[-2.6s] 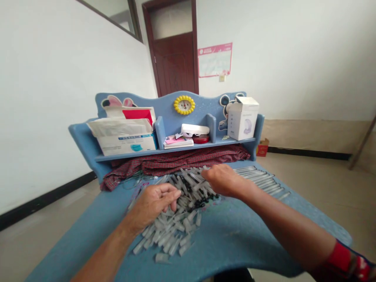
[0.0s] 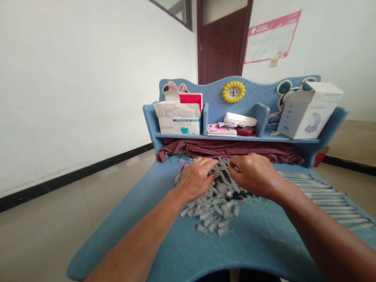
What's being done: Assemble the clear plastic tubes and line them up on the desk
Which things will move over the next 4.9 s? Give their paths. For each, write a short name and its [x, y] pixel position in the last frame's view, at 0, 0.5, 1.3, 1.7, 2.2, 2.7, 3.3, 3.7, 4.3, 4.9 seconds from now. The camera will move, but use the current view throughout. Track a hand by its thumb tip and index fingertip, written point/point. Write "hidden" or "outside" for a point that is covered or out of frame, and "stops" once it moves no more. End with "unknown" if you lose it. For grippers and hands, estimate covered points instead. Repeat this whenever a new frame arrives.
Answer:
clear plastic pen tube: hidden hidden [215, 170] [217, 169] [220, 175] [226, 178] [224, 180] [226, 180] [230, 185] [230, 188]
thin black pen refill: hidden [236, 168] [243, 160] [243, 160] [240, 164] [232, 180] hidden hidden hidden hidden
left hand: [216, 175]/[220, 164] [217, 173]/[217, 173] [213, 174]/[214, 175] [213, 175]/[214, 175] [216, 181]/[215, 183] [220, 180]/[221, 181] [222, 182]/[222, 182] [223, 184]/[222, 186] [226, 192]/[227, 194] [225, 195]/[227, 197]
right hand: [231, 167]/[234, 170] [238, 173]/[239, 177] [264, 150]/[263, 155] [264, 151]/[265, 156] [260, 153]/[260, 157] [236, 182]/[238, 187] [245, 200]/[242, 201] [246, 194]/[246, 197] [240, 186]/[241, 183] [239, 190]/[240, 189]

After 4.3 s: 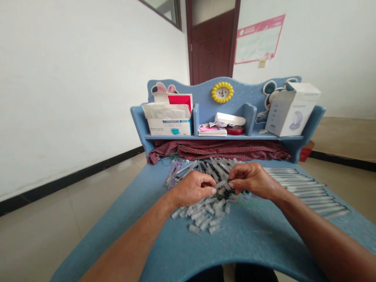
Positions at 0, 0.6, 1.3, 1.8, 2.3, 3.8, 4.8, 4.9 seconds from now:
right hand: [229, 185]/[230, 182] [228, 189]/[229, 188] [225, 191]/[228, 188] [228, 188]/[228, 190] [224, 188]/[235, 198] [223, 188]/[230, 194] [221, 190]/[222, 187] [220, 188]/[221, 187]

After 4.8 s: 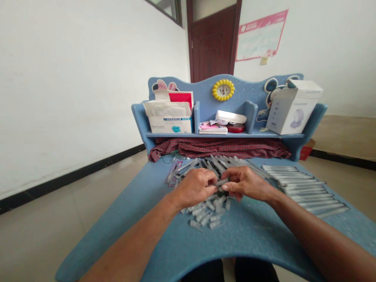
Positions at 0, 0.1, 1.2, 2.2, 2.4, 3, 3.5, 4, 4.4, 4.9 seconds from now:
clear plastic pen tube: [222, 183] [223, 181] [246, 167] [246, 168] [244, 170] [241, 170] [241, 171] [240, 161] [257, 172] [317, 211]
left hand: [214, 188]/[216, 188] [217, 189]/[218, 189] [228, 187]/[225, 192] [225, 187]/[224, 189] [225, 187]/[223, 190] [223, 186]/[221, 192] [223, 186]/[221, 190] [220, 177]/[217, 182] [227, 183]/[222, 185] [222, 183]/[218, 186]
right hand: [221, 187]/[223, 184] [220, 185]/[221, 183] [243, 163]/[243, 161] [242, 165]/[241, 164] [238, 168]/[236, 166] [235, 168]/[235, 166] [234, 168]/[234, 167] [230, 174]/[224, 169] [262, 172]/[255, 173] [321, 197]/[311, 199]

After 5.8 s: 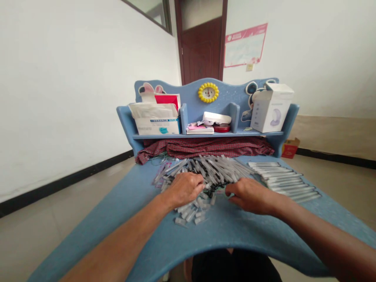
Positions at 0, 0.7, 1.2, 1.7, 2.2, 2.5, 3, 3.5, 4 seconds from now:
clear plastic pen tube: hidden hidden hidden [208, 181] [207, 180] [201, 172] [199, 172] [197, 170] [188, 165]
thin black pen refill: hidden hidden hidden hidden hidden [212, 165] [210, 177] [208, 177] [211, 165]
left hand: [203, 186]/[200, 188] [198, 186]/[196, 189] [199, 185]/[196, 188] [207, 186]/[207, 186] [213, 188]/[212, 180] [206, 178]/[205, 169] [202, 174]/[201, 170] [201, 173]/[200, 170] [187, 162]/[186, 163]
right hand: [233, 199]/[229, 198] [213, 187]/[211, 188] [211, 185]/[209, 184] [211, 178]/[207, 182] [208, 179]/[202, 181] [217, 169]/[215, 170] [216, 182]/[215, 180] [215, 179]/[216, 182] [224, 168]/[223, 173]

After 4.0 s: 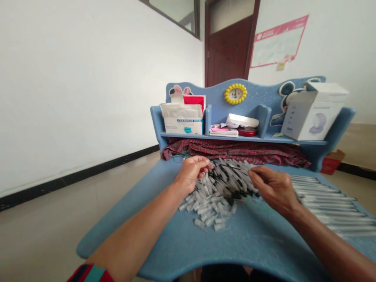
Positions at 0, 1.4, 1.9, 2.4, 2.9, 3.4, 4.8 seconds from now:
clear plastic pen tube: [210, 164] hidden hidden hidden [221, 128] [233, 111] [209, 163]
thin black pen refill: [236, 168] [236, 181] [231, 189] [229, 183] [237, 157] [244, 149] [231, 176]
left hand: [211, 162]/[209, 163] [211, 167]/[212, 167] [212, 168]/[213, 168] [212, 168]/[213, 168] [209, 166]/[209, 167] [211, 166]/[211, 168] [200, 152]/[199, 150]
right hand: [251, 174]/[249, 179] [249, 195]/[256, 204] [241, 199]/[245, 205] [239, 193]/[241, 202] [245, 182]/[244, 193] [251, 173]/[244, 179] [241, 183]/[246, 198]

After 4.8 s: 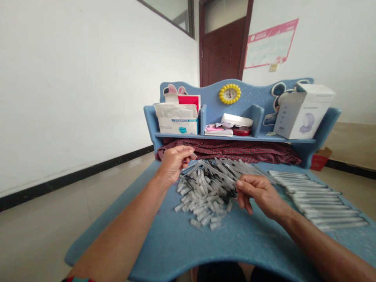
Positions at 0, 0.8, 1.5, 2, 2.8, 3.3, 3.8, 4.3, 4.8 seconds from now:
clear plastic pen tube: [204, 164] [210, 167] [218, 172] [236, 172] [241, 170] [231, 156] [234, 163] [239, 167] [240, 168]
small black end plug: hidden hidden hidden hidden hidden hidden [234, 190] [259, 157] [259, 156]
left hand: [195, 153]/[195, 151] [200, 156]/[198, 156] [206, 161]/[203, 162] [223, 178]/[218, 180] [227, 179]/[225, 185] [220, 171]/[218, 176] [222, 175]/[219, 180] [225, 180]/[222, 183] [226, 179]/[223, 184]
right hand: [236, 182]/[240, 197] [236, 182]/[240, 196] [236, 182]/[245, 196] [255, 163]/[252, 167] [263, 155]/[251, 161] [238, 195]/[238, 199] [239, 195]/[239, 198] [262, 156]/[259, 157] [261, 156]/[260, 157]

